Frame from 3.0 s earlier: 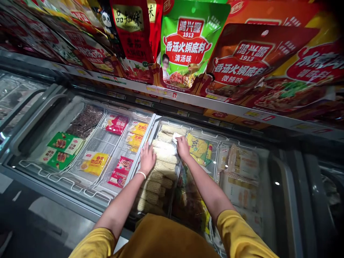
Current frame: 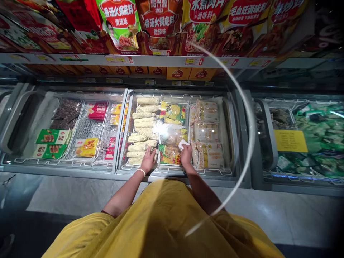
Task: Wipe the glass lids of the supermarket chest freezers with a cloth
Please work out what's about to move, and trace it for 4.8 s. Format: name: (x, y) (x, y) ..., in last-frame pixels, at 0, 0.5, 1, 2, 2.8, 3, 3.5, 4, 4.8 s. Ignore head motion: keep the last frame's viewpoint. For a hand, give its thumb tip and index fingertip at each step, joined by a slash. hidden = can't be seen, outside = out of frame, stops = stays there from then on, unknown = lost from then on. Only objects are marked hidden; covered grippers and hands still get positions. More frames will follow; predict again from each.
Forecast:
small white cloth: (183, 145) (189, 159) (186, 170) (188, 163) (187, 149) (192, 132) (187, 125) (174, 133) (166, 124)
left hand: (154, 161)/(155, 149) (152, 165)/(155, 154) (151, 167)/(154, 157) (173, 172)/(172, 164) (177, 156)/(176, 145) (179, 149)/(177, 139) (180, 148)/(172, 136) (174, 144)/(164, 133) (175, 145)/(164, 133)
right hand: (183, 151)/(180, 145) (190, 166)/(186, 160) (189, 174)/(184, 172) (193, 166)/(187, 165) (193, 150)/(188, 150) (195, 137)/(190, 134) (190, 131)/(184, 127) (180, 133)/(174, 130) (173, 126)/(166, 125)

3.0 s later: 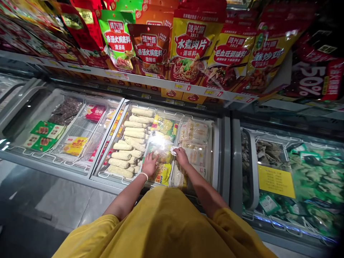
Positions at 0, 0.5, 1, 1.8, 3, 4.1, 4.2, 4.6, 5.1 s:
small white cloth: (174, 150) (172, 143) (156, 148) (151, 138) (174, 131) (165, 125) (169, 121) (158, 122) (155, 117)
left hand: (158, 166)/(159, 154) (159, 165)/(155, 151) (155, 159)/(148, 146) (156, 160)/(148, 146) (163, 143)/(161, 134) (154, 135)/(154, 131) (151, 135)/(151, 130) (146, 133)/(145, 129) (147, 133)/(146, 129)
right hand: (177, 156)/(172, 153) (172, 149)/(168, 144) (162, 150)/(157, 146) (157, 141)/(151, 138) (177, 137)/(173, 132) (166, 130)/(161, 126) (167, 128)/(163, 123) (160, 127)/(155, 123) (156, 122)/(151, 118)

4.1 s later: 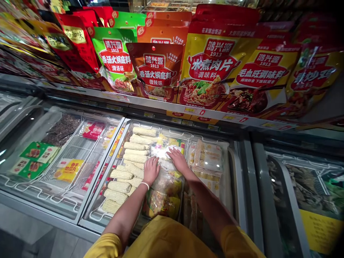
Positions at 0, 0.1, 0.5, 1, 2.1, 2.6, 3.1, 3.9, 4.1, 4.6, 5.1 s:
small white cloth: (171, 150) (176, 146) (162, 146) (159, 140) (182, 144) (164, 147) (156, 153) (175, 155) (183, 157) (156, 173) (164, 175)
left hand: (158, 165)/(158, 158) (155, 164)/(154, 157) (149, 161)/(148, 155) (149, 162)/(148, 156) (150, 162)/(149, 156) (150, 162)/(149, 156) (149, 163)/(148, 156) (153, 169)/(152, 160) (156, 177)/(155, 167) (146, 195)/(145, 182) (142, 205)/(142, 188)
right hand: (173, 158)/(166, 152) (173, 155)/(169, 148) (165, 153)/(159, 148) (161, 146)/(155, 141) (180, 153)/(177, 144) (164, 155)/(158, 148) (162, 160)/(154, 155) (179, 165)/(171, 156) (182, 169)/(176, 158) (165, 178)/(155, 172) (164, 185)/(157, 174)

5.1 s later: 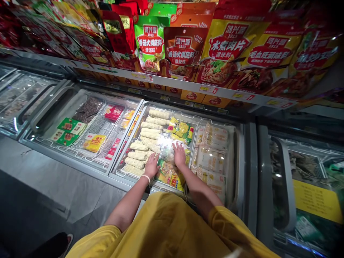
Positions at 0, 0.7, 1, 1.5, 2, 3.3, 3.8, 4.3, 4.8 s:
small white cloth: (177, 145) (173, 157) (185, 163) (178, 165) (167, 159) (180, 182) (203, 196) (218, 196) (198, 200)
left hand: (158, 166)/(158, 154) (158, 171)/(158, 158) (160, 171)/(159, 159) (154, 174)/(159, 164) (147, 177)/(150, 166) (162, 189)/(168, 180) (180, 200)/(185, 188) (184, 202)/(188, 189) (183, 202)/(188, 189)
right hand: (177, 153)/(171, 144) (179, 166)/(172, 156) (188, 173)/(183, 162) (179, 176)/(172, 166) (169, 168)/(162, 159) (182, 192)/(176, 183) (205, 208)/(197, 196) (216, 209)/(210, 195) (206, 205)/(196, 199)

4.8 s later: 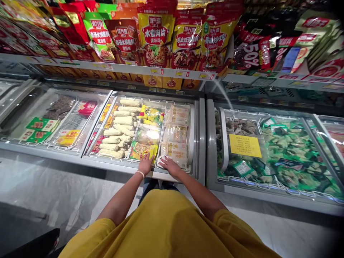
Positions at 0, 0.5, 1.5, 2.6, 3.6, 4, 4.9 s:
small white cloth: (162, 161) (169, 143) (165, 131) (179, 133) (177, 135) (176, 120) (167, 120)
left hand: (149, 165)/(154, 156) (151, 149)/(155, 141) (152, 142)/(156, 133) (158, 142)/(161, 132) (163, 140)/(167, 131) (162, 135)/(164, 126) (159, 127)/(159, 120)
right hand: (168, 164)/(160, 161) (171, 151)/(164, 145) (170, 136)/(162, 132) (177, 140)/(174, 132) (175, 141)/(172, 134) (176, 126)/(172, 119) (170, 126)/(163, 121)

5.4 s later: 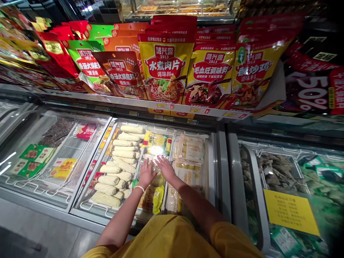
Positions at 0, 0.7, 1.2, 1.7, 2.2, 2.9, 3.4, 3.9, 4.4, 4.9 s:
small white cloth: (159, 160) (169, 146) (171, 155) (171, 175) (159, 173) (159, 160) (158, 155) (150, 151) (155, 147) (176, 145)
left hand: (156, 171)/(153, 160) (149, 174)/(145, 163) (150, 193)/(150, 179) (148, 206)/(148, 192) (142, 209)/(138, 193) (127, 193)/(123, 178) (127, 193)/(124, 178) (127, 188)/(124, 174) (128, 178)/(121, 166) (141, 171)/(138, 158)
right hand: (164, 165)/(156, 159) (173, 157)/(165, 148) (175, 165)/(167, 156) (178, 185)/(167, 177) (165, 180)/(155, 175) (159, 171)/(154, 159) (156, 165)/(153, 155) (151, 161)/(146, 151) (155, 156)/(150, 145) (177, 155)/(173, 145)

